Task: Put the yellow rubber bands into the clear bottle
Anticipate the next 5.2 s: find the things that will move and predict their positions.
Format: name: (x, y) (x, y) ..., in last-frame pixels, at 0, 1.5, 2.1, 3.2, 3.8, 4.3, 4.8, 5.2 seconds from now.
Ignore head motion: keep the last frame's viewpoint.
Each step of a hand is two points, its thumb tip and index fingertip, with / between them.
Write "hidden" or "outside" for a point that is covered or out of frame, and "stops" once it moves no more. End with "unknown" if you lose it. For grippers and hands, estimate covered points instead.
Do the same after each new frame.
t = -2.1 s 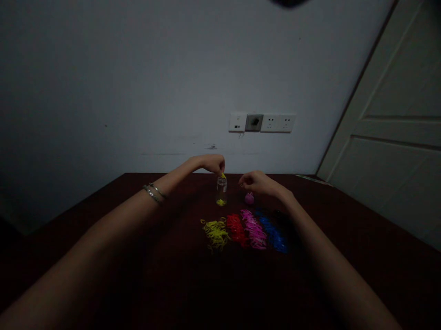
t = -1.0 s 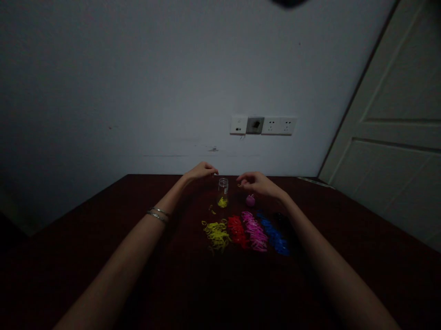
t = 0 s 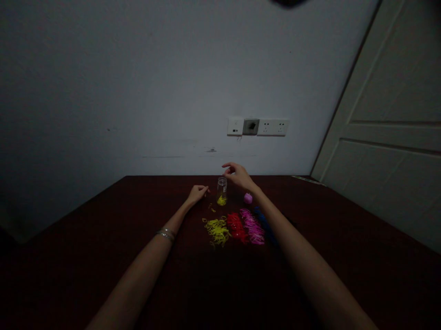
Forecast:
yellow rubber band: (212, 209) (212, 209) (212, 209) (212, 209) (214, 210) (211, 209) (211, 176) (223, 172)
left hand: (209, 186)/(210, 193) (206, 185)/(209, 194) (209, 185)/(209, 194) (210, 203)/(209, 203) (212, 209)/(213, 210) (208, 209)/(210, 210) (210, 177)/(211, 177) (223, 170)/(222, 172)
right hand: (226, 175)/(222, 168) (229, 196)/(224, 191) (242, 202)/(236, 201) (219, 228)/(218, 225) stops

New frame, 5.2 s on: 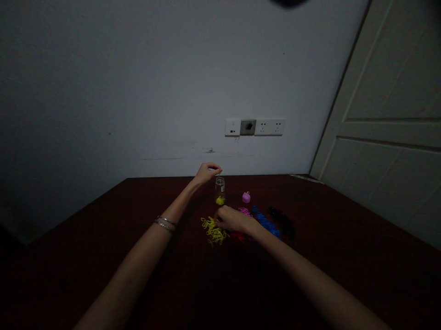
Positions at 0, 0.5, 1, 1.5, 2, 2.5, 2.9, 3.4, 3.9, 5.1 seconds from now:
pinch of yellow rubber bands: hidden hidden (215, 220) (214, 214) (212, 189) (219, 172) (221, 175) (221, 197) hidden hidden
left hand: (221, 170)/(221, 171) (221, 176)/(221, 176) (220, 174)/(220, 174) (207, 175)/(212, 179) (207, 183)/(209, 190) (208, 185)/(210, 192) (209, 185)/(210, 192) (209, 186)/(211, 193) (210, 188)/(209, 195) (204, 219)/(207, 216)
right hand: (218, 224)/(217, 226) (219, 224)/(218, 226) (219, 224)/(219, 227) (217, 215)/(213, 216) (214, 186)/(212, 188) (217, 171)/(217, 172) (222, 174)/(221, 175) (221, 177)/(219, 174) (225, 184)/(223, 185) (228, 214)/(215, 214)

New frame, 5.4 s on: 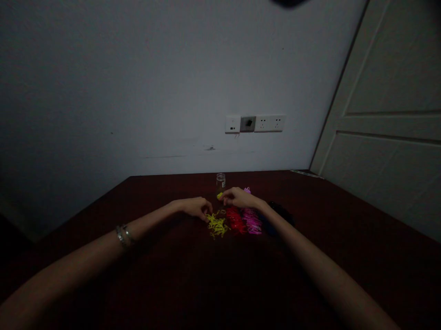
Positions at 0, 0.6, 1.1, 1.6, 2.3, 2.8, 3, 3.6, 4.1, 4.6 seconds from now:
pinch of yellow rubber bands: (209, 217) (209, 216) (210, 176) (221, 169) (221, 176) hidden hidden hidden hidden hidden
left hand: (207, 223)/(212, 216) (204, 216)/(206, 217) (208, 177)/(211, 178) (219, 170)/(222, 171) (220, 174)/(222, 174) (208, 177)/(208, 181) (207, 184)/(206, 190) stops
right hand: (229, 202)/(219, 201) (232, 194)/(226, 194) (237, 189)/(231, 189) (240, 186)/(234, 185) (240, 186)/(233, 186) (234, 196)/(227, 196) (228, 203)/(220, 204) (222, 210)/(214, 212) (222, 225)/(215, 220) (223, 216)/(216, 219)

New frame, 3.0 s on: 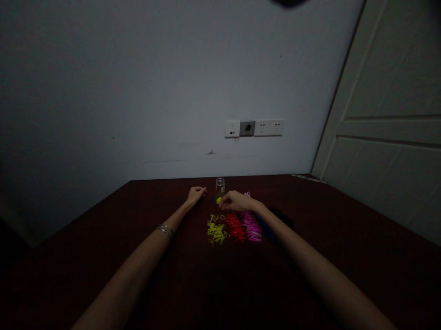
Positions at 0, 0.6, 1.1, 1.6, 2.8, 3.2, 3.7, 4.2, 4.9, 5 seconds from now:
bunch of yellow rubber bands: hidden (216, 220) (216, 221) (217, 217) (219, 172) (220, 174) (220, 175) (221, 177) (221, 198) hidden
right hand: (228, 208)/(220, 209) (222, 216)/(214, 217) (222, 231)/(215, 226) (223, 222)/(215, 224) (221, 173)/(219, 172) (221, 174)/(219, 174) (221, 176)/(220, 176) (223, 177)/(221, 178) (225, 176)/(221, 176) (226, 175)/(222, 176)

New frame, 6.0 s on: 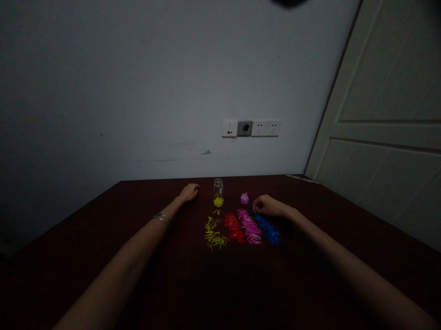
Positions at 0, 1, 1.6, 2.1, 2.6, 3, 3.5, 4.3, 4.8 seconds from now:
left hand: (197, 191)/(200, 188) (206, 196)/(209, 194) (216, 197)/(217, 198) (215, 197)/(215, 199) (209, 216)/(213, 217) (214, 212)/(213, 212) (214, 212)/(215, 212) (200, 190)/(202, 191) (197, 187)/(200, 188)
right hand: (261, 211)/(254, 213) (223, 210)/(217, 212) (217, 201)/(218, 185) (218, 194)/(219, 183) (215, 197)/(216, 186) (215, 200)/(215, 189) (226, 205)/(223, 188) (222, 209)/(219, 211) (220, 212)/(218, 214)

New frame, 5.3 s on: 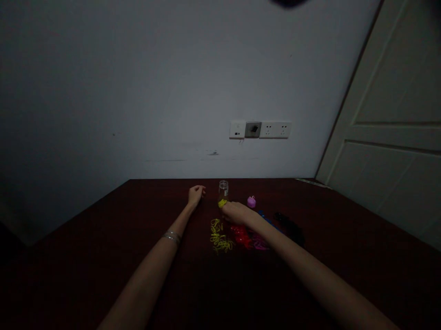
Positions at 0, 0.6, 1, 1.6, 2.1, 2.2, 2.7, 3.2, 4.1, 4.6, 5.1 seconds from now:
small clump of yellow rubber bands: (222, 206) (225, 177) (225, 179) (225, 178) (225, 177) (226, 177) (226, 177) hidden hidden hidden hidden
left hand: (202, 187)/(206, 189) (203, 188)/(206, 190) (200, 183)/(204, 189) (198, 182)/(204, 189) (198, 183)/(204, 190) (198, 183)/(205, 189) (199, 183)/(204, 189) (199, 184)/(204, 189) (208, 200)/(209, 201) (217, 214)/(217, 214) (217, 212)/(215, 213)
right hand: (225, 215)/(223, 214) (226, 178)/(224, 179) (225, 180)/(224, 181) (226, 179)/(226, 179) (227, 179)/(225, 180) (227, 179)/(225, 180) (228, 178)/(225, 180) (227, 179)/(225, 181) (233, 219)/(228, 221) (228, 252)/(224, 244) (229, 245)/(228, 246)

